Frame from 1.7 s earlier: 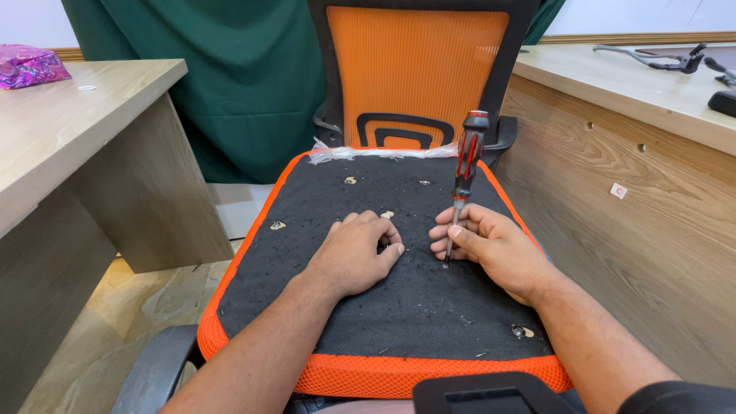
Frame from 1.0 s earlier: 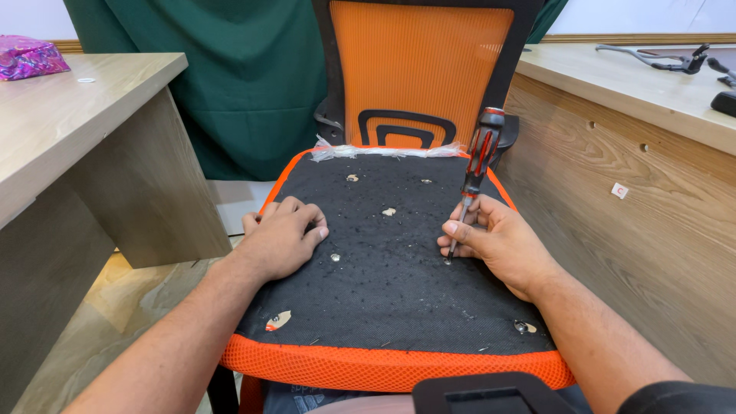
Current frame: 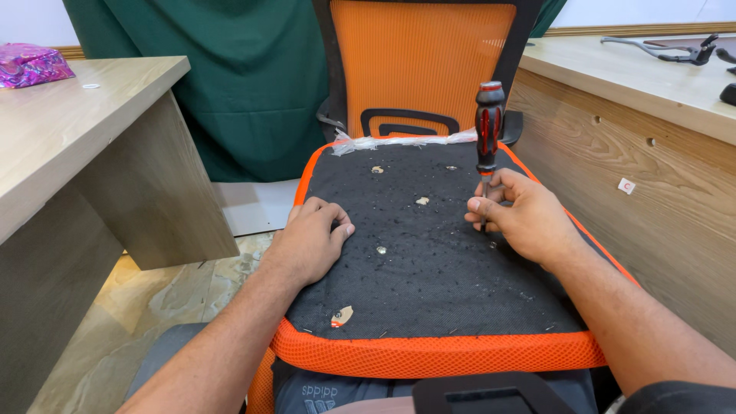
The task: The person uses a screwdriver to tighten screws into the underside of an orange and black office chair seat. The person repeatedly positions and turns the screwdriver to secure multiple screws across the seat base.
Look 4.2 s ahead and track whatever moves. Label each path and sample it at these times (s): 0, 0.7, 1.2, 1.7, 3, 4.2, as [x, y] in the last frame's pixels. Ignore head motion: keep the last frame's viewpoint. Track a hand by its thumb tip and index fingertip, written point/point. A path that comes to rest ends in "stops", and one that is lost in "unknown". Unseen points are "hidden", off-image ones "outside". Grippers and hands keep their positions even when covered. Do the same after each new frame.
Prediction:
red and black screwdriver: [486, 154] [426, 164] [457, 169] [458, 172] [433, 162] [437, 161]
orange and black chair seat: [432, 232] [446, 228] [472, 231] stops
small dark screw: [381, 250] [381, 250] [381, 250] [381, 250] hidden [409, 243]
left hand: [351, 228]/[345, 228] [375, 259]/[359, 239] [378, 241]/[378, 240] [405, 253]/[403, 248] [423, 244]/[406, 245] [416, 232]/[414, 228]
right hand: [475, 202]/[478, 201] [416, 217]/[415, 214] [444, 220]/[445, 219] [442, 223]/[442, 221] [418, 206]/[411, 197] [428, 176]/[425, 178]

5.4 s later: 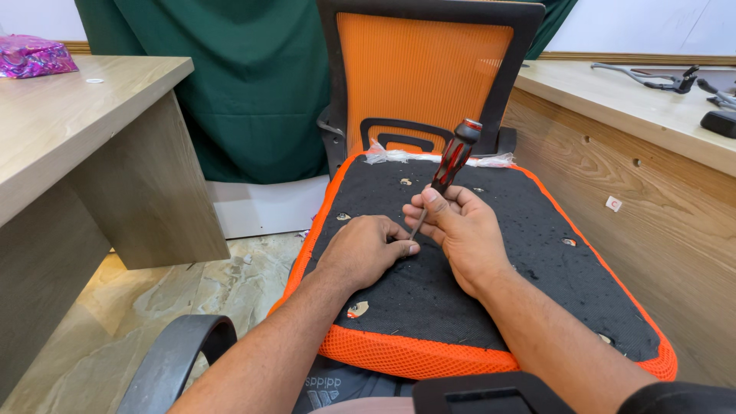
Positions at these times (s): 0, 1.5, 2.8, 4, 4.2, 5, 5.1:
red and black screwdriver: [442, 181] [436, 176] [440, 178] [411, 180] [410, 178] [425, 177] [426, 176]
right hand: [431, 190]/[424, 192] [434, 192]/[429, 183] [436, 193]/[428, 189] [409, 215]/[405, 210] [403, 223]/[401, 218] [408, 216]/[397, 205] [409, 217]/[396, 205]

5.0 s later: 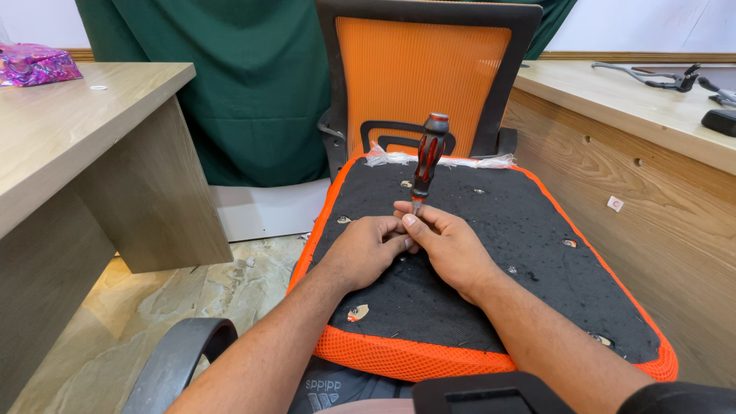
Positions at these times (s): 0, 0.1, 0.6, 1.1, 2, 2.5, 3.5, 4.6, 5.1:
red and black screwdriver: [422, 179] [423, 179] [427, 181] [432, 182] [436, 183] [439, 183] [424, 180] stops

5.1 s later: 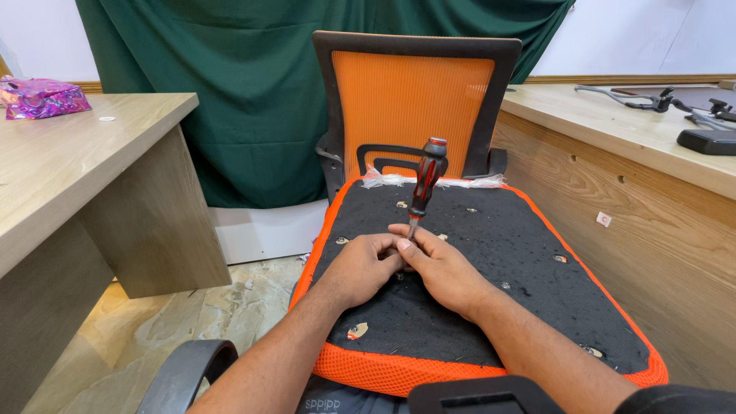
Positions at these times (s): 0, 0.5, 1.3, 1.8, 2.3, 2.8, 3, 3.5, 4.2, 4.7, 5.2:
red and black screwdriver: [420, 199] [429, 204] [390, 199] [416, 203] [398, 203] [403, 204] [401, 207] [412, 201] [403, 197] [404, 196] [410, 196]

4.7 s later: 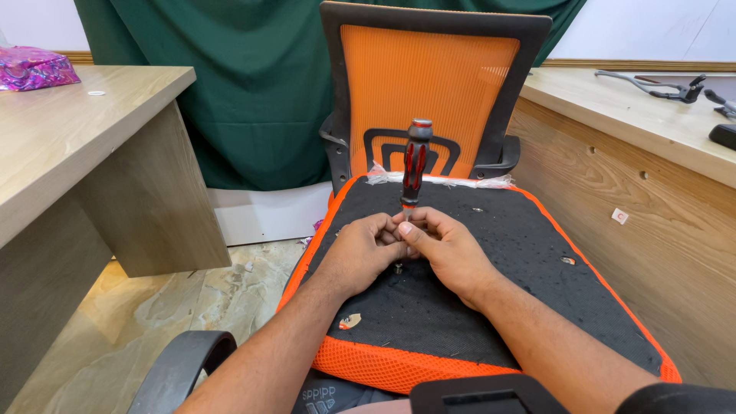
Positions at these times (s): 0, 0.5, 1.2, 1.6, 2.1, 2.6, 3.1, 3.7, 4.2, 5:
red and black screwdriver: [412, 186] [418, 187] [378, 192] [426, 188] [420, 185] [417, 186] [401, 187] [422, 186] [434, 191] [430, 188]
left hand: [408, 246]/[402, 243] [410, 241]/[406, 240] [404, 234]/[416, 221] [413, 237]/[415, 235] [412, 239]/[414, 237] [412, 237]/[416, 233] [412, 234]/[417, 237] [415, 243]/[406, 245] [415, 244]/[416, 240] [417, 240]/[425, 237]
right hand: [403, 225]/[393, 224] [410, 226]/[393, 216] [415, 224]/[398, 213] [416, 223]/[396, 217] [414, 224]/[394, 211] [414, 224]/[393, 210] [415, 225]/[399, 210] [415, 226]/[393, 215] [417, 226]/[399, 211] [419, 226]/[401, 212]

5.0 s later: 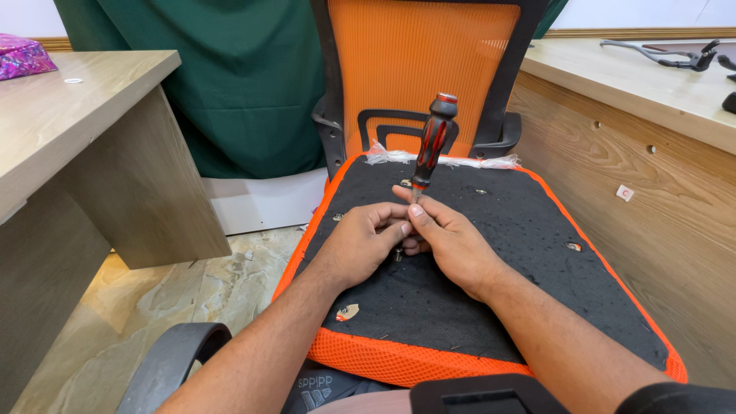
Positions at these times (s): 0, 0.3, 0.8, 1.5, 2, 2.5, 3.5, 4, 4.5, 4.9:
red and black screwdriver: [424, 167] [425, 168] [429, 171] [457, 159] [449, 161] [446, 162] stops
small dark screw: [398, 254] [398, 254] [397, 246] [397, 236] [399, 237] [398, 236] [415, 242] stops
left hand: [412, 222]/[421, 218] [410, 230]/[403, 224] [404, 255]/[394, 240] [404, 263]/[389, 258] [406, 254]/[402, 239] [404, 250]/[397, 227] [410, 259]/[404, 239] [404, 250]/[405, 250] [415, 250]/[400, 251] [412, 250]/[401, 249]
right hand: [414, 207]/[395, 193] [414, 207]/[394, 192] [407, 212]/[405, 214] [434, 195]/[422, 191] [429, 200]/[419, 197] [427, 201]/[419, 198] [431, 201]/[422, 200] stops

